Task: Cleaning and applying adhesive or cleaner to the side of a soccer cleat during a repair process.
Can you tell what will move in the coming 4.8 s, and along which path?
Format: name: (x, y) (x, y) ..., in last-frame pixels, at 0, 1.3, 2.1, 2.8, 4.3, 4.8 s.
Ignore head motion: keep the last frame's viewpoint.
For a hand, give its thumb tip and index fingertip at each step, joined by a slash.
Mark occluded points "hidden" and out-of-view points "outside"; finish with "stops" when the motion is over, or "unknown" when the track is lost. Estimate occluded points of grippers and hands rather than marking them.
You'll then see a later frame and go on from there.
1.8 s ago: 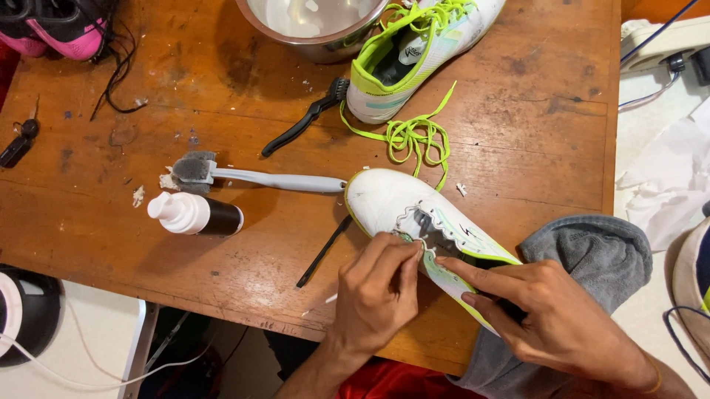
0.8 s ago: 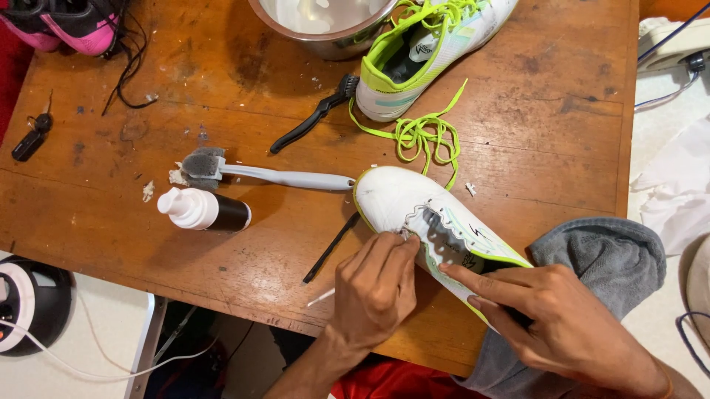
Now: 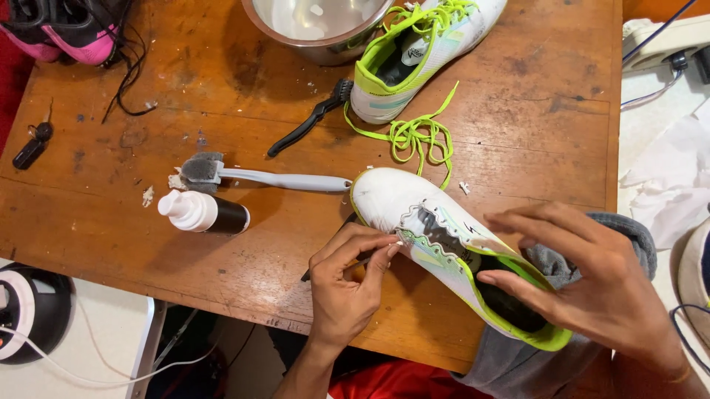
left hand: (396, 244)/(399, 238) (425, 236)/(431, 230) (426, 237)/(429, 229) (433, 233)/(437, 231) (432, 234)/(433, 235) (438, 231)/(433, 248)
right hand: (484, 279)/(488, 226) (506, 282)/(465, 229) (499, 280)/(455, 243) (507, 282)/(457, 245) (496, 277)/(459, 247) (512, 283)/(458, 247)

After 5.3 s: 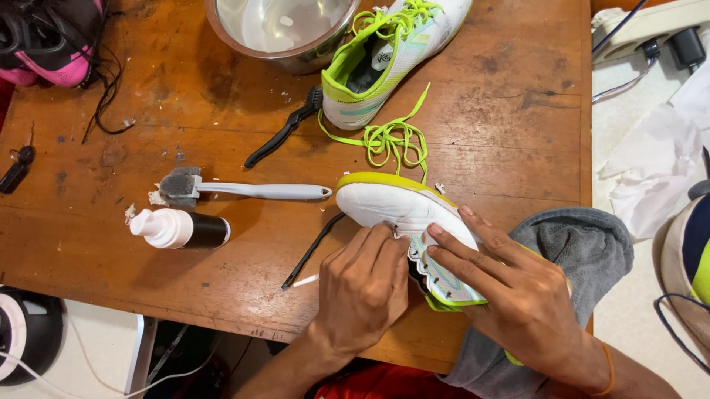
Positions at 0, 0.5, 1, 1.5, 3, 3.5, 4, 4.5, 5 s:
white double-ended pick tool: (313, 279) (311, 284) (314, 295) (314, 291) (320, 278) (291, 293) (273, 273) (260, 260) (273, 250)
small white tissue wad: hidden hidden hidden hidden hidden (387, 241) (331, 235) (336, 235) (346, 231)
left hand: (396, 247)/(405, 246) (398, 248)/(402, 256) (406, 255)/(408, 260) (404, 253)/(408, 253) (403, 252)/(414, 246) (377, 249)/(381, 241) (329, 240)/(316, 208) (326, 240)/(332, 227) (338, 239)/(340, 233)
right hand: (461, 271)/(431, 248) (478, 269)/(436, 249) (483, 273)/(441, 255) (476, 270)/(442, 253) (452, 289)/(452, 264) (460, 279)/(453, 262) (458, 276)/(456, 248) (456, 303)/(467, 193) (457, 315)/(444, 231)

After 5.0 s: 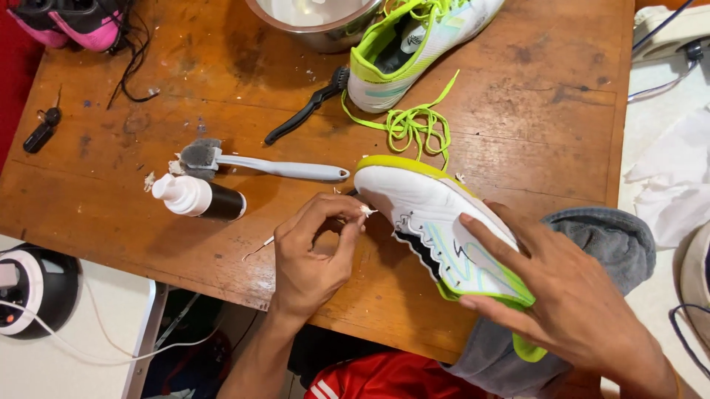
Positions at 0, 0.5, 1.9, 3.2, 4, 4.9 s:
unlaced white cleat with yellow sole: (449, 235) (440, 250) (444, 251) (439, 250) stops
thin straight black brush: (346, 197) (346, 197) (346, 197) (346, 197) (346, 197) (314, 4)
small white tissue wad: (366, 211) (410, 224) hidden (379, 227) (334, 189) (334, 189)
left hand: (357, 219)/(360, 212) (402, 229)/(409, 212) (427, 227)/(426, 230) (386, 238)/(378, 233) (310, 119)/(305, 101) (295, 29)/outside
right hand: (470, 305)/(465, 219) (473, 313)/(443, 245) (465, 305)/(438, 254) (474, 304)/(445, 262) (480, 308)/(456, 254) (472, 307)/(451, 259)

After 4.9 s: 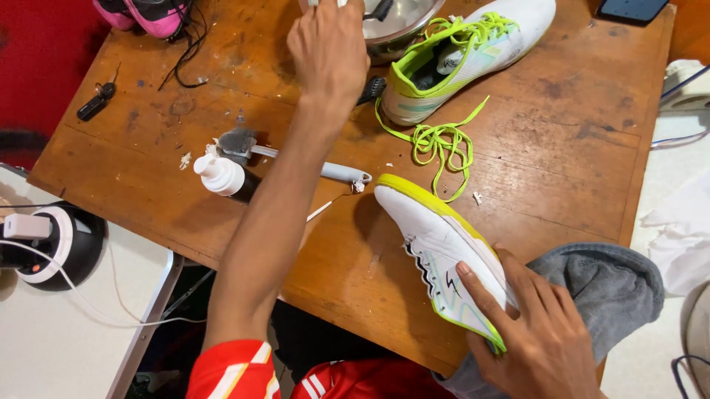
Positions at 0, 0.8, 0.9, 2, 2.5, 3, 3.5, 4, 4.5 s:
thin straight black brush: (368, 16) (362, 24) (361, 32) (353, 36) (414, 145) (390, 203) (391, 205) (420, 239) (395, 218)
left hand: (345, 37)/(352, 2) (345, 27)/(340, 39) (341, 34)/(344, 23) (323, 81)/(337, 31) (401, 165)/(390, 141) (434, 214)/(417, 216) (447, 216)/(426, 218) (485, 256)/(463, 250) (444, 222)/(423, 235)
right hand: (475, 318)/(461, 266) (480, 314)/(466, 262) (479, 316)/(466, 262) (483, 319)/(463, 261) (478, 322)/(457, 267) (473, 315)/(455, 267) (479, 315)/(456, 268) (488, 311)/(461, 272) (484, 306)/(455, 267)

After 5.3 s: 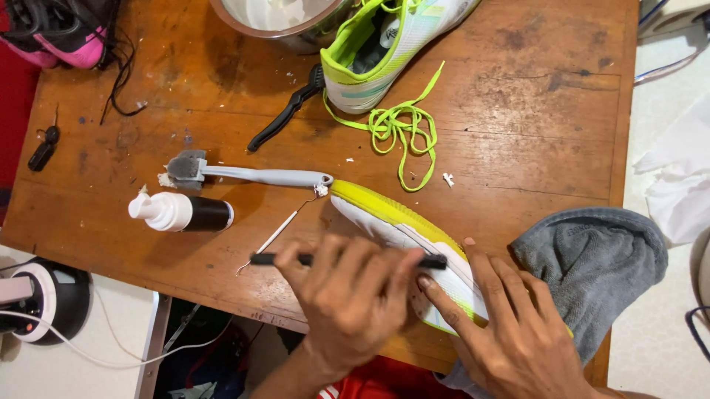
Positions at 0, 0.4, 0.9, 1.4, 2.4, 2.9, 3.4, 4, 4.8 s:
unlaced white cleat with yellow sole: (422, 253) (421, 255) (419, 249) (420, 255) (436, 256) stops
thin straight black brush: (348, 260) (302, 236) (353, 270) (304, 238) (331, 247) (421, 300) (346, 244) (372, 265) (292, 224)
left hand: (427, 252)/(402, 262) (367, 213)/(349, 227) (430, 252)/(409, 261) (368, 214)/(351, 222) (399, 220)/(377, 232) (510, 290)/(478, 303) (417, 220)/(399, 237) (455, 260)/(428, 265) (354, 199)/(333, 208)
right hand: (463, 312)/(426, 277) (461, 311)/(421, 275) (458, 310)/(425, 277) (461, 310)/(423, 275) (482, 345)/(445, 293) (505, 347)/(474, 306) (485, 349)/(446, 296) (491, 346)/(444, 304) (492, 344)/(445, 299)

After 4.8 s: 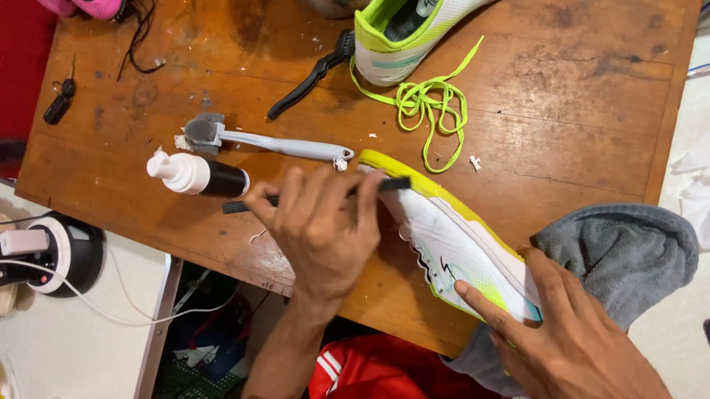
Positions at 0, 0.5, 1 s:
thin straight black brush: (317, 195) (366, 223) (336, 200)
left hand: (384, 174)/(360, 182) (435, 206)/(414, 223) (397, 181)/(382, 192)

